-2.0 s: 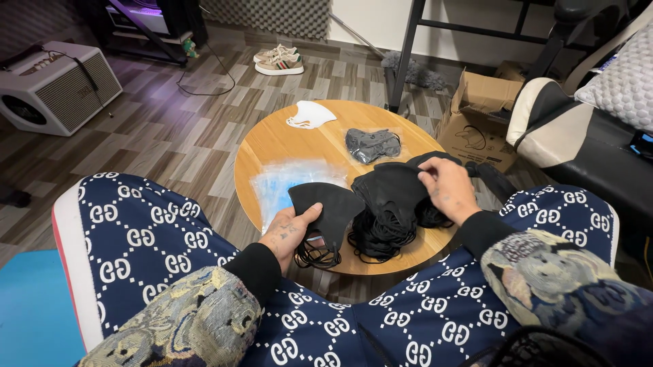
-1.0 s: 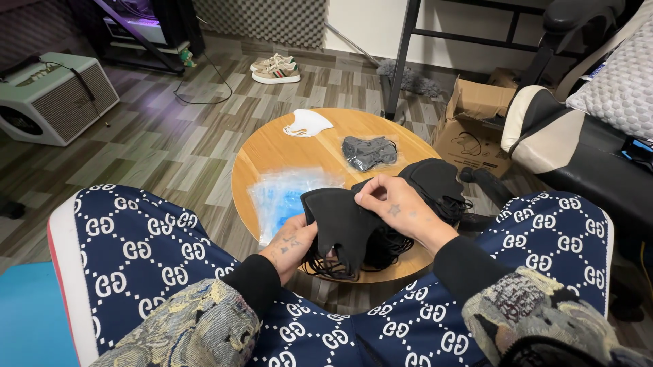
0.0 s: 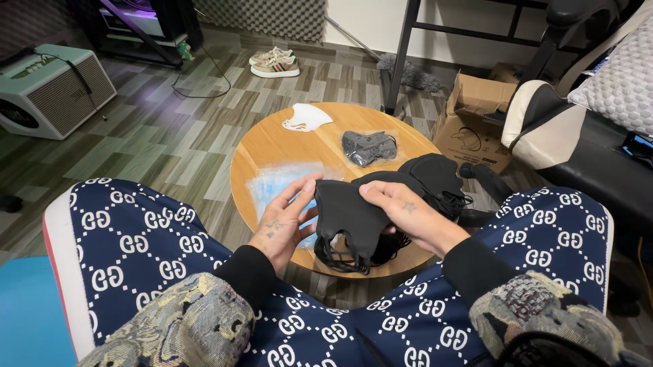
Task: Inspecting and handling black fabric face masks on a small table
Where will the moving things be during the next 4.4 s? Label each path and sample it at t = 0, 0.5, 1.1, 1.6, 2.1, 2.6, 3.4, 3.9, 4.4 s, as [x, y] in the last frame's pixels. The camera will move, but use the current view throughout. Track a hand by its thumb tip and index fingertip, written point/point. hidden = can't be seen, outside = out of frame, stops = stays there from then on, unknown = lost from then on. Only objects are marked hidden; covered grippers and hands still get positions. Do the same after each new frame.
stack of black face masks: [349, 219] [347, 221] [323, 217] [322, 216] [322, 213] [323, 219] [336, 219] [346, 218] [344, 218]
black face mask: hidden hidden [385, 194] [385, 194] [398, 180] [335, 216] [341, 218] hidden hidden
left hand: [312, 183]/[320, 177] [341, 199]/[347, 211] [317, 208]/[318, 220] [319, 208]/[322, 218] [319, 203]/[321, 213] [328, 206]/[331, 212] [328, 201]/[337, 217] [312, 185]/[319, 181] [321, 184]/[331, 194]
right hand: [364, 193]/[355, 204] [360, 191]/[352, 202] [400, 196]/[407, 178] [404, 199]/[412, 178] [421, 165]/[420, 161] [358, 203]/[355, 197] [356, 198]/[357, 190] [359, 197]/[355, 210] [357, 196]/[350, 207]

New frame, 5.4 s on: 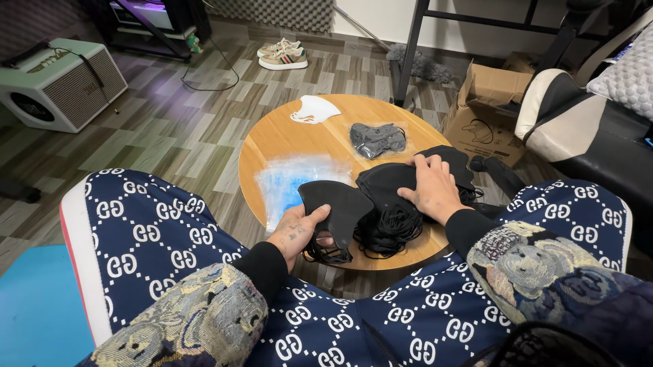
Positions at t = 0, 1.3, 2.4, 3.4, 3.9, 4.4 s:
stack of black face masks: [336, 212] [334, 209] [348, 216] [354, 212] [340, 214] [330, 212]
black face mask: [390, 186] [426, 178] [353, 210] hidden hidden hidden
left hand: [332, 204]/[332, 214] [328, 201]/[331, 210] [338, 170]/[347, 194] [322, 173]/[334, 171] [338, 203]/[335, 217] [329, 203]/[329, 215]
right hand: [400, 194]/[410, 166] [436, 155]/[431, 158] [369, 193]/[373, 186] [363, 182]/[356, 195] [375, 178]/[376, 174] [403, 192]/[412, 166]

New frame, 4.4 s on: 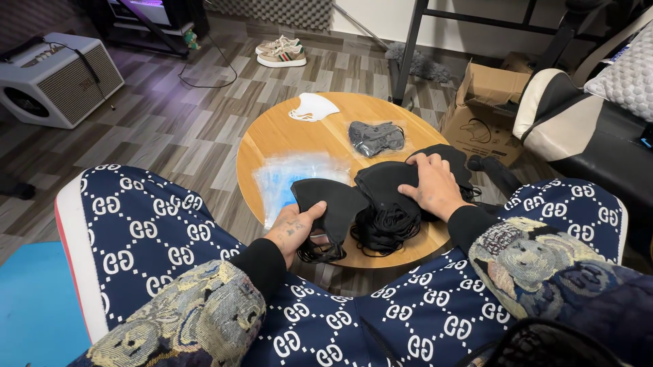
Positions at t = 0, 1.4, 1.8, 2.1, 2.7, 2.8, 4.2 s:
stack of black face masks: [329, 210] [330, 211] [337, 213] [342, 212] [350, 206] [350, 206] [329, 208]
black face mask: [389, 185] [344, 209] [345, 208] [346, 209] hidden hidden hidden
left hand: [327, 201]/[328, 213] [338, 201]/[340, 215] [339, 191]/[344, 208] [337, 188]/[341, 208] [318, 171]/[324, 162] [318, 173]/[324, 166] [329, 202]/[327, 208]
right hand: [402, 190]/[410, 164] [366, 192]/[367, 187] [364, 190]/[366, 186] [364, 190]/[369, 184] [365, 180]/[358, 194] [362, 181]/[353, 196] [398, 192]/[405, 164]

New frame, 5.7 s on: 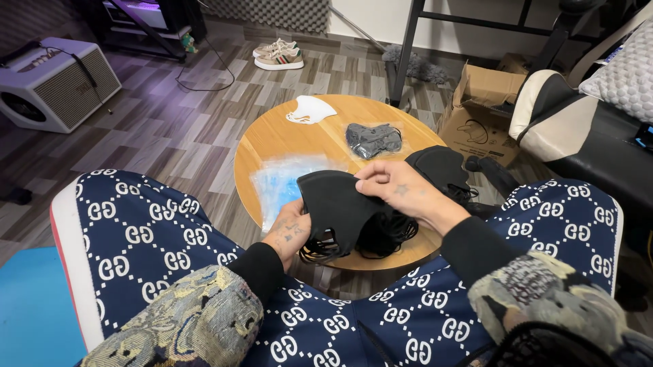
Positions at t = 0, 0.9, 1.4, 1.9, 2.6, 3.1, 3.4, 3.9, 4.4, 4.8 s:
stack of black face masks: [326, 210] [342, 208] [346, 213] [344, 209] [329, 208] [329, 209] [329, 209] [326, 207] [319, 203] [330, 212]
black face mask: hidden hidden hidden hidden [387, 184] [387, 184] [390, 182] [411, 184] [345, 208] [341, 208]
left hand: [334, 198]/[335, 203] [335, 190]/[342, 200] [310, 172]/[325, 170] [340, 182]/[346, 198] [328, 199]/[326, 210] [329, 201]/[327, 212] [328, 200]/[327, 212] [325, 198]/[327, 208] [334, 196]/[336, 209] [340, 194]/[342, 213]
right hand: [355, 189]/[352, 182] [352, 185]/[350, 187] [358, 186]/[352, 202] [357, 181]/[351, 188] [402, 187]/[408, 165] [407, 189]/[418, 167] [412, 173]/[416, 163] [433, 166]/[425, 163] [365, 192]/[360, 192] [363, 191]/[368, 189]

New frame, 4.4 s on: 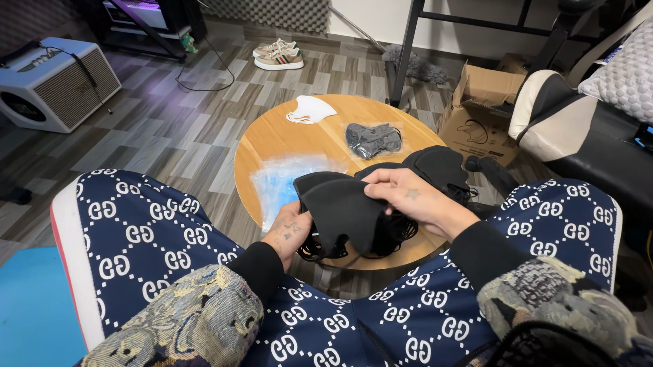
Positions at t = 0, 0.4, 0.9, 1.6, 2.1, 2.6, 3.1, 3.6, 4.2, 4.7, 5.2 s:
stack of black face masks: [318, 204] [330, 213] [341, 213] [351, 211] [348, 211] [338, 208] [326, 209] [326, 209] [321, 203] [326, 211] [338, 210]
black face mask: hidden hidden hidden hidden hidden hidden [385, 183] [385, 183] [389, 196] [338, 205] [341, 205]
left hand: [334, 197]/[335, 210] [339, 195]/[341, 214] [337, 168]/[345, 207] [320, 175]/[328, 167] [314, 172]/[328, 170] [341, 205]/[337, 216] [328, 205]/[325, 217] [326, 205]/[325, 216] [325, 201]/[328, 212] [334, 204]/[338, 214] [327, 158]/[333, 187]
right hand: [365, 193]/[360, 193] [362, 192]/[367, 190] [363, 193]/[368, 185] [362, 181]/[354, 199] [356, 179]/[352, 197] [353, 175]/[351, 179] [400, 188]/[409, 162] [401, 189]/[413, 163] [411, 164]/[404, 165] [362, 188]/[366, 185] [361, 188]/[367, 183]

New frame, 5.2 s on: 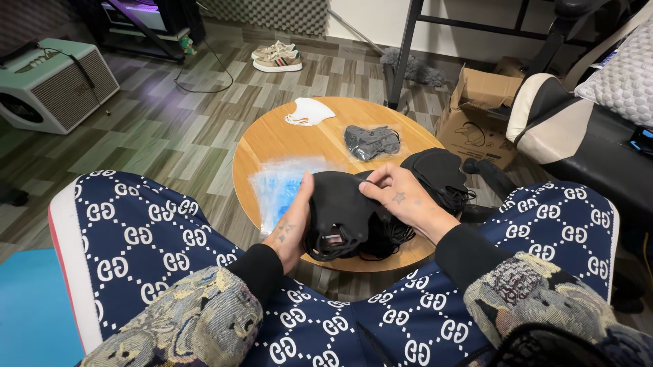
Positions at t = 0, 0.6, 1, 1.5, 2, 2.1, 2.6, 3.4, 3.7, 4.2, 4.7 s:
stack of black face masks: [338, 212] [350, 213] [346, 215] [343, 210] [326, 208] [326, 208] [327, 210] [324, 207] [324, 214] [327, 212] [335, 211]
black face mask: hidden hidden hidden hidden [383, 191] [383, 191] [383, 191] [389, 194] [331, 205] [337, 203] [342, 203]
left hand: [328, 160]/[333, 189] [327, 173]/[327, 185] [312, 175]/[326, 173] [342, 202]/[344, 211] [324, 202]/[323, 212] [324, 202]/[324, 211] [325, 204]/[325, 213] [324, 202]/[326, 210] [327, 200]/[328, 207] [337, 209]/[336, 213] [327, 187]/[340, 207]
right hand: [361, 190]/[367, 185] [356, 185]/[356, 200] [355, 186]/[346, 200] [350, 181]/[348, 187] [389, 182]/[393, 171] [394, 188]/[401, 170] [402, 192]/[408, 171] [402, 171]/[400, 171] [358, 189]/[356, 187] [359, 188]/[363, 185] [362, 188]/[367, 183]

